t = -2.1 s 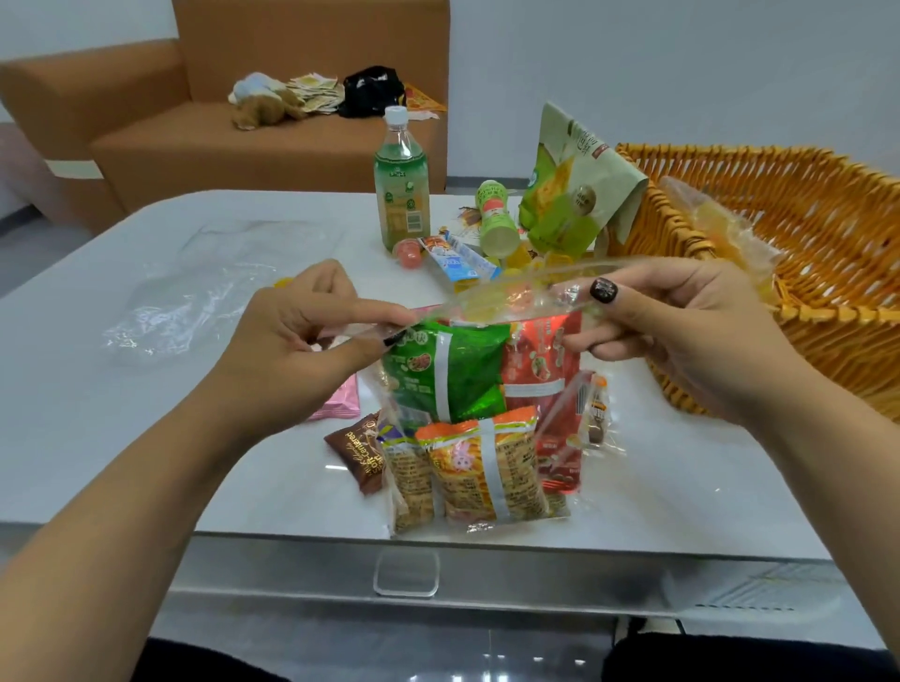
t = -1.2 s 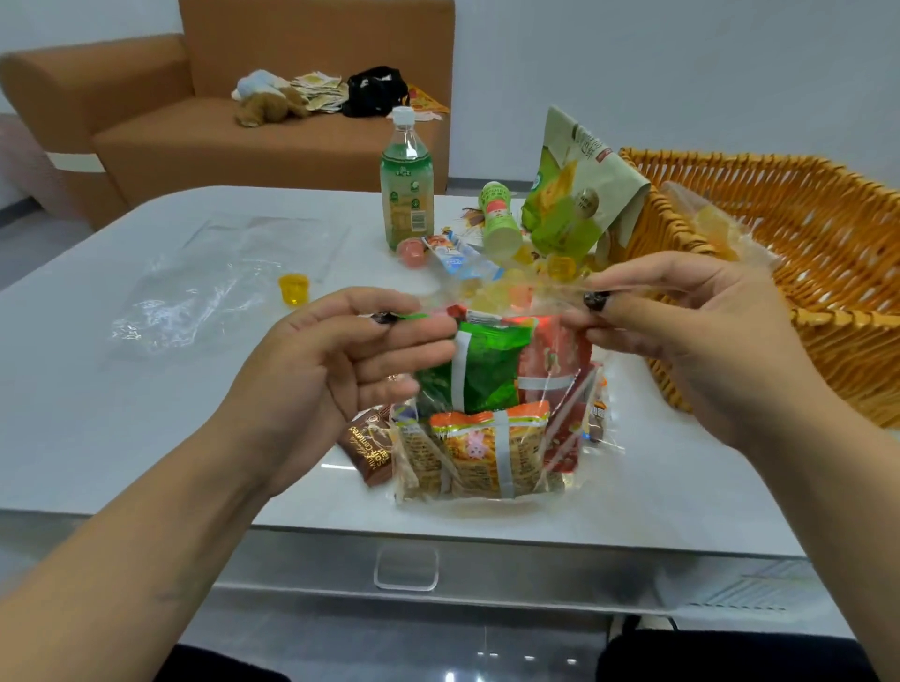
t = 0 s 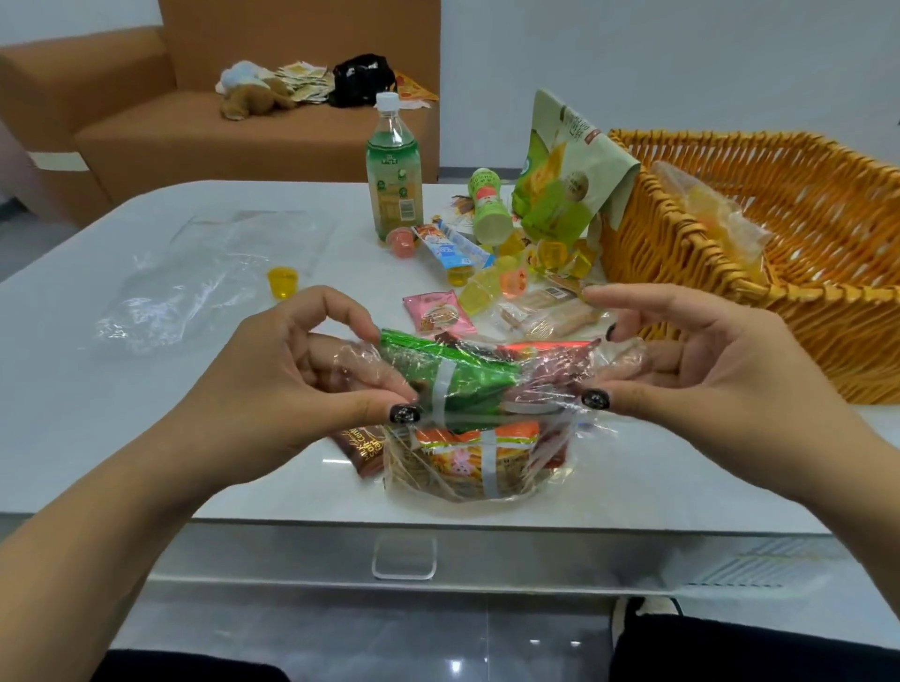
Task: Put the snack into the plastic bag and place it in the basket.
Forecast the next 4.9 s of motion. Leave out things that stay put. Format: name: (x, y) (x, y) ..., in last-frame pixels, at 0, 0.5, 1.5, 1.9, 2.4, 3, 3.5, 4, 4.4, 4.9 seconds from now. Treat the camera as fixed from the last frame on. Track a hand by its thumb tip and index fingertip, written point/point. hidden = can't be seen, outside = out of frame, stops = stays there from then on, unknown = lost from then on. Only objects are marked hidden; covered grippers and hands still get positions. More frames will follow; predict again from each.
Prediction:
clear bag of green, red and orange snack packets: (478, 415) (475, 404) (462, 426) (436, 412) (448, 396) (449, 388) (450, 393) (481, 456) (582, 413) outside
left hand: (402, 409)/(381, 345) (413, 382)/(385, 327) (391, 338)/(427, 350) (391, 311)/(405, 344) (397, 300)/(428, 348) (356, 293)/(404, 295) (386, 301)/(423, 307) (439, 344)/(457, 339) (465, 278)/(481, 262) (713, 201)/(733, 175)
right hand: (603, 408)/(584, 294) (571, 364)/(588, 339) (564, 359)/(523, 347) (634, 311)/(586, 268) (500, 259)/(536, 327) (577, 201)/(593, 299) (594, 259)/(559, 286) (532, 470)/(503, 410) (654, 439)/(607, 369) outside

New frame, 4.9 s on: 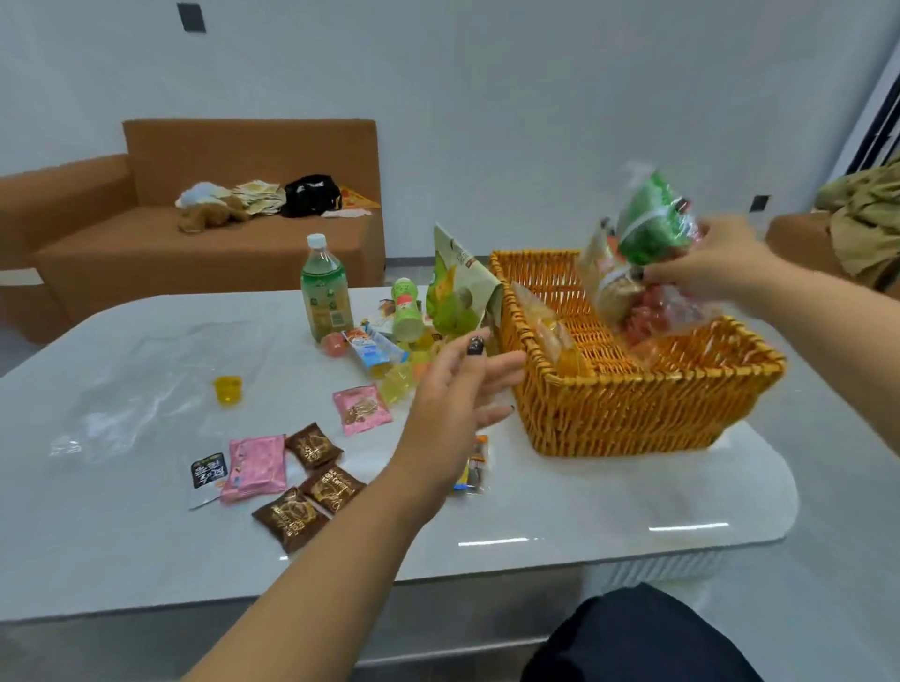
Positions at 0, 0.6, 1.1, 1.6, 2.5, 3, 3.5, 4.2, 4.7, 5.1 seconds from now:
clear bag of green, red and orange snack packets: (647, 267) (585, 324) (589, 340) (584, 326) (601, 357) (599, 354) (594, 349) (547, 322) stops
clear bag of yellow snacks: (548, 332) (548, 332) (548, 332) (566, 360) (555, 365) (560, 357) (559, 363) (528, 318) stops
left hand: (476, 346)/(495, 325) (570, 334)/(535, 319) (563, 355)/(535, 312) (565, 304)/(552, 269) (580, 271)/(537, 259) (572, 303)/(546, 280) (572, 292)/(540, 274) (471, 333)/(455, 313) (263, 479)/(261, 446) (211, 426)/(179, 381)
right hand: (638, 276)/(655, 251) (589, 348)/(611, 325) (581, 316)/(592, 317) (582, 371)/(597, 365) (588, 333)/(593, 336) (573, 312)/(578, 337) (580, 310)/(574, 353) (553, 315)/(537, 296) (371, 440)/(354, 435) (323, 452)/(308, 448)

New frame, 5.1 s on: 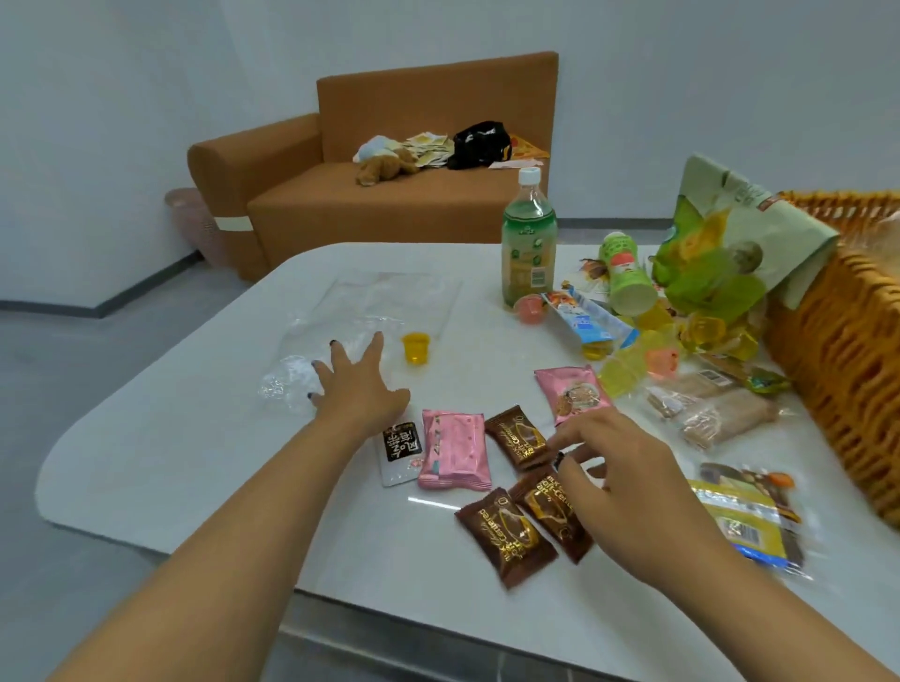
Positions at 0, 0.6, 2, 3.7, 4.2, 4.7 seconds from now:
clear plastic bag with white lettering: (330, 352) (341, 323) (562, 431) (663, 630) (649, 597) (516, 352)
left hand: (404, 389)/(375, 332) (372, 359)/(361, 317) (533, 610)/(454, 425) outside/(530, 511) (510, 649)/(511, 498) (403, 438)/(360, 402)
right hand: (561, 460)/(543, 451) (615, 476)/(599, 466) (745, 478)/(703, 430) unknown

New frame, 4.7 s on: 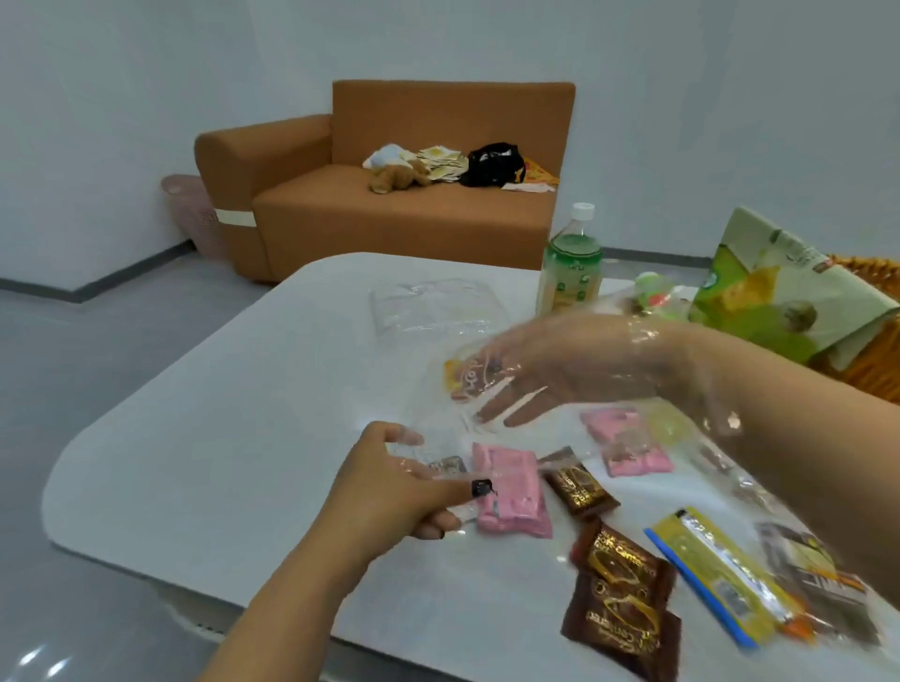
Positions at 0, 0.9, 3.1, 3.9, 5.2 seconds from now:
clear plastic bag with white lettering: (555, 387) (402, 298) outside (540, 368) (526, 330)
yellow jelly cup: (458, 377) hidden (768, 553) (499, 437) (497, 395)
pink jelly cup: hidden hidden (642, 618) (481, 488) (492, 444)
handful of pale yellow jelly cups: (753, 385) (753, 385) (753, 385) (753, 385) (782, 390)
left hand: (483, 486)/(426, 439) (415, 382)/(354, 392) (809, 630)/(720, 547) (493, 396)/(500, 425) (492, 360)/(501, 384)
right hand: (499, 368)/(469, 378) (535, 347)/(566, 333) (772, 610)/(727, 513) (739, 406)/(741, 391) (676, 372)/(713, 360)

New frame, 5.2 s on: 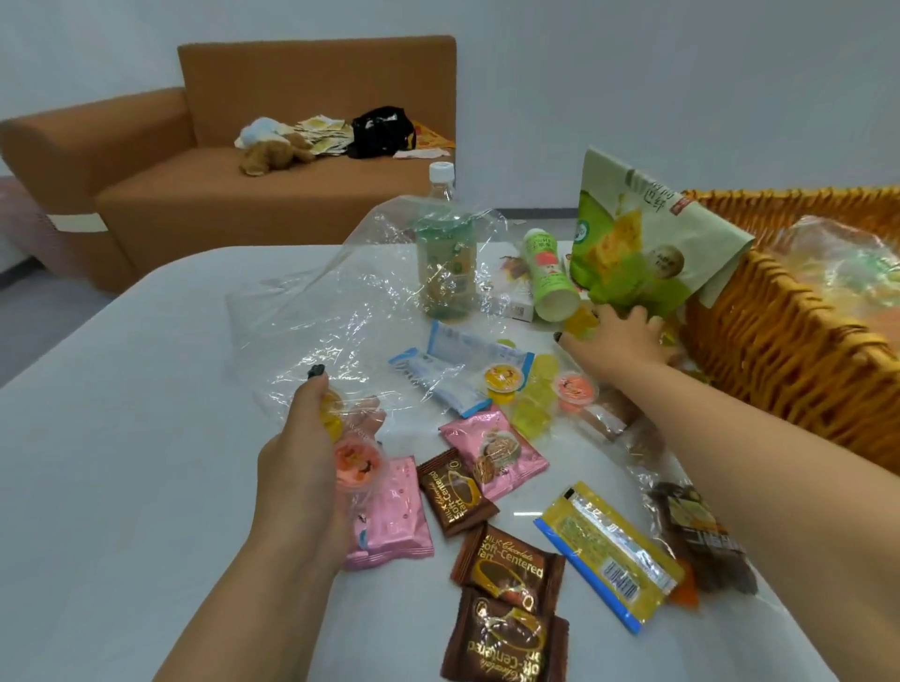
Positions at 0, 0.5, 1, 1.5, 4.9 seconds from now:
clear plastic bag with white lettering: (366, 323) (374, 320) (379, 331) (375, 359) (466, 428)
yellow jelly cup: (329, 413) (344, 411) (348, 432) (320, 460) (358, 546)
pink jelly cup: (356, 463) (366, 458) (370, 484) (340, 521) (404, 567)
handful of pale yellow jelly cups: (661, 337) (640, 369) (512, 412) (472, 509) (366, 477)
left hand: (329, 368)/(344, 395) (342, 365)/(355, 391) (351, 381)/(360, 412) (325, 403)/(337, 436) (340, 423)/(381, 423)
right hand: (563, 335)/(598, 315) (554, 367)/(564, 366) (543, 394)/(552, 398) (562, 460)/(563, 428) (581, 391)/(576, 374)

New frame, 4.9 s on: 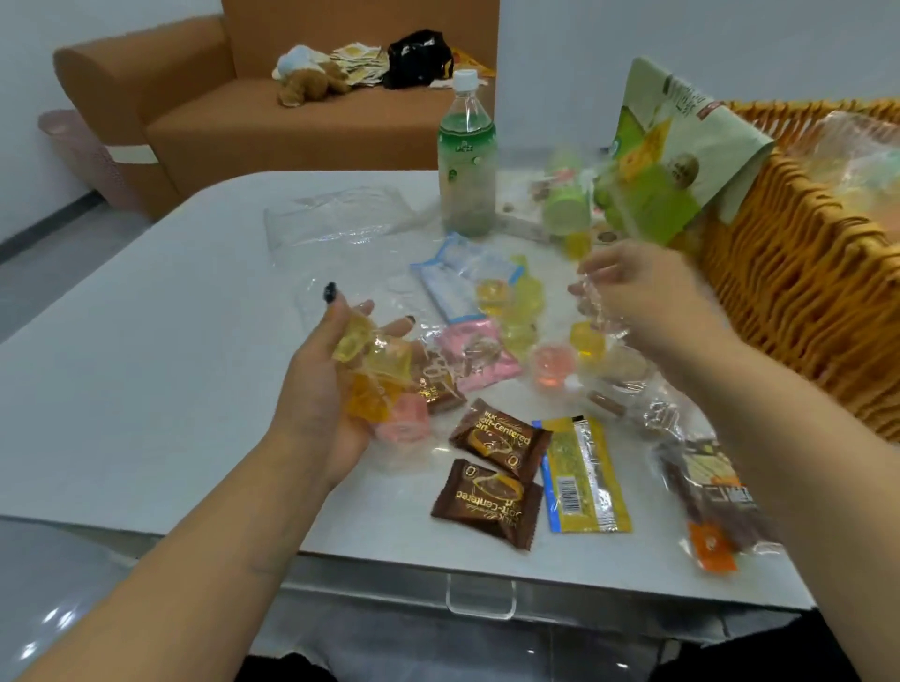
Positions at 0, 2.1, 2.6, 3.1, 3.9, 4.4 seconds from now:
clear plastic bag with white lettering: (464, 309) (602, 405) (590, 390) (620, 366) (445, 238) (388, 216)
yellow jelly cup: (366, 397) (427, 453) (411, 430) (452, 446) (374, 386) (353, 361)
pink jelly cup: (404, 418) hidden (452, 449) (481, 477) (427, 386) (403, 360)
pink jelly cup: (551, 366) hidden (453, 340) (474, 338) (366, 308) (301, 290)
handful of pale yellow jelly cups: (377, 352) (455, 416) (457, 394) (468, 395) (376, 334) (351, 313)
yellow jelly cup: (586, 339) (586, 339) (586, 339) (586, 339) (586, 339) (603, 321)
left hand: (351, 290)/(390, 303) (457, 343)/(485, 342) (439, 311)/(454, 311) (460, 318)/(498, 333) (342, 281)/(399, 294) (345, 272)/(368, 272)

